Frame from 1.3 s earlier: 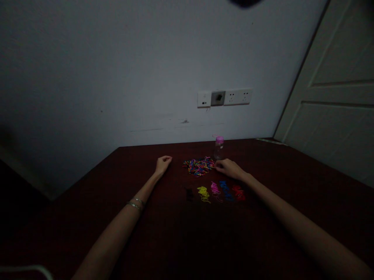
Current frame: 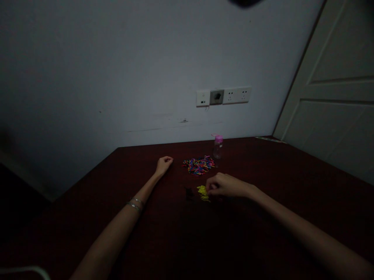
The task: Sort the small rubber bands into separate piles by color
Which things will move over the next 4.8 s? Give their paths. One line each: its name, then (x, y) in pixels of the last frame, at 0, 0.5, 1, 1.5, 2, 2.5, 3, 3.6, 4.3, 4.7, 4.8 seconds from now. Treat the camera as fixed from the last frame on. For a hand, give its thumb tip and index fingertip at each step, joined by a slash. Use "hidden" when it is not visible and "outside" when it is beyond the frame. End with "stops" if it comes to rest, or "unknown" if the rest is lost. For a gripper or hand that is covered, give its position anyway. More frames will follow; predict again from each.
red rubber band: hidden hidden (181, 166) (181, 163) (191, 159) (232, 184) (236, 187) hidden hidden hidden hidden
left hand: (173, 160)/(173, 160) (180, 167)/(180, 165) (180, 166)/(182, 166) (179, 164)/(181, 165) (189, 158)/(190, 159) (230, 184)/(230, 185) (235, 184)/(234, 185) (175, 155)/(174, 160) (176, 158)/(174, 163) stops
right hand: (210, 193)/(209, 194) (225, 170)/(225, 172) (227, 168)/(227, 171) (228, 168)/(227, 171) (228, 168)/(227, 170) (227, 167)/(227, 170) (228, 168)/(227, 170) (227, 168)/(227, 170) (219, 168)/(217, 167) (217, 167)/(215, 166) (216, 167)/(216, 166)

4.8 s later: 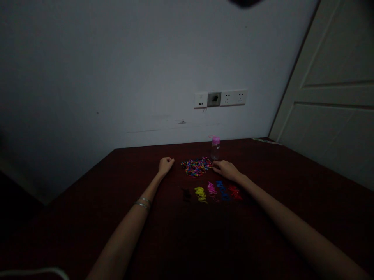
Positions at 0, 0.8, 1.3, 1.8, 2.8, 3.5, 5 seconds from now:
yellow rubber band: hidden (211, 167) (212, 166) (211, 162) (205, 159) (207, 161) (198, 183)
left hand: (173, 159)/(172, 165) (173, 159)/(171, 165) (171, 159)/(170, 164) (171, 158)/(171, 164) (193, 161)/(197, 155) (208, 164)/(208, 165) (195, 167)/(195, 167)
right hand: (214, 168)/(213, 167) (213, 168)/(212, 168) (213, 168)/(213, 168) (213, 164)/(212, 164) (207, 161)/(206, 163) (208, 162)/(207, 163) (205, 183)/(202, 186)

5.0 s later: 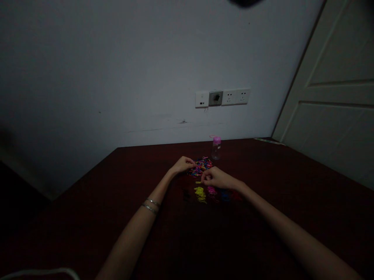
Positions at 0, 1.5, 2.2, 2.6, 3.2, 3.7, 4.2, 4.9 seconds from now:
yellow rubber band: hidden (183, 163) (184, 157) (198, 169) (201, 186) (201, 181) (206, 190) hidden
left hand: (196, 166)/(196, 167) (182, 164)/(181, 163) (181, 157)/(183, 158) (197, 168)/(198, 169) (199, 185)/(201, 185) (200, 180)/(200, 181) (204, 189)/(207, 190) (197, 183)/(199, 184)
right hand: (205, 184)/(203, 186) (224, 164)/(223, 165) stops

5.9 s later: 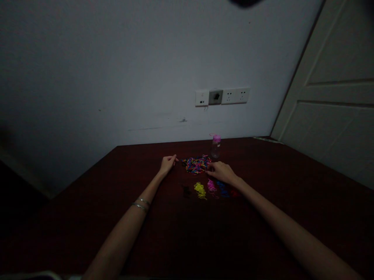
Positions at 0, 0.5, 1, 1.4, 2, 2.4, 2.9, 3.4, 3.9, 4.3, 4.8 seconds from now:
pink rubber band: (206, 171) (205, 168) (204, 163) (205, 164) (204, 166) (206, 168) (208, 179) (209, 179) hidden hidden hidden
red rubber band: hidden hidden hidden hidden hidden hidden hidden hidden (209, 170) (210, 170) (220, 172)
left hand: (177, 155)/(178, 161) (178, 156)/(179, 163) (178, 156)/(179, 163) (184, 158)/(184, 159) (201, 165)/(202, 166) (198, 162)/(198, 163) (196, 163)/(195, 163) (181, 157)/(182, 158) (179, 158)/(181, 159) (180, 158)/(181, 161) (181, 159)/(181, 164)
right hand: (207, 171)/(209, 171) (207, 170)/(208, 170) (209, 166)/(209, 167) (208, 166)/(208, 168) (205, 168)/(205, 169) (208, 168)/(207, 170) (211, 178)/(212, 180) (215, 168)/(214, 169) (212, 170)/(211, 171) (214, 170)/(213, 171) (226, 172)/(225, 174)

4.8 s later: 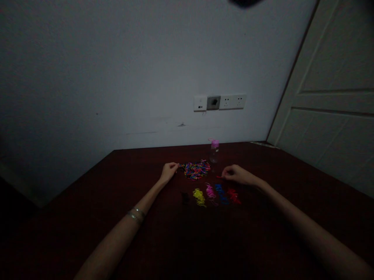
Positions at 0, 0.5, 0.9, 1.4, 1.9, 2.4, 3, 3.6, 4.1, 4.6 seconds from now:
red rubber band: (219, 177) (231, 187) hidden hidden hidden hidden hidden hidden hidden hidden
black rubber band: hidden hidden hidden (181, 171) (180, 171) (180, 182) (182, 186) hidden hidden hidden
left hand: (180, 164)/(180, 169) (179, 164)/(179, 168) (179, 169)/(180, 169) (180, 172)/(181, 170) (179, 171)/(179, 172) (178, 181)/(178, 183) (180, 183)/(180, 182) (175, 168)/(174, 168) stops
right hand: (225, 177)/(223, 180) (236, 187)/(234, 189) (232, 180)/(231, 183) (231, 181)/(230, 183) (231, 181)/(229, 183) (231, 181)/(229, 182) (231, 181)/(229, 182) (230, 180)/(228, 181) (210, 175)/(208, 174) (209, 176)/(209, 177)

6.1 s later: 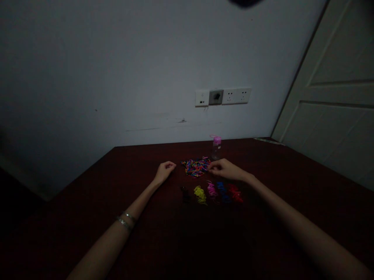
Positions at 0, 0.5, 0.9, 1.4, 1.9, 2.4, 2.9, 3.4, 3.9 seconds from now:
blue rubber band: hidden hidden hidden hidden (180, 158) (182, 159) (212, 174) (220, 183) hidden
left hand: (176, 165)/(176, 167) (176, 164)/(177, 164) (178, 163)/(181, 160) (178, 162)/(180, 162) (178, 157)/(180, 158) (180, 158)/(181, 160) (209, 173)/(211, 176) (216, 182)/(219, 184) (204, 161)/(206, 163)
right hand: (212, 172)/(209, 174) (230, 166)/(230, 167) stops

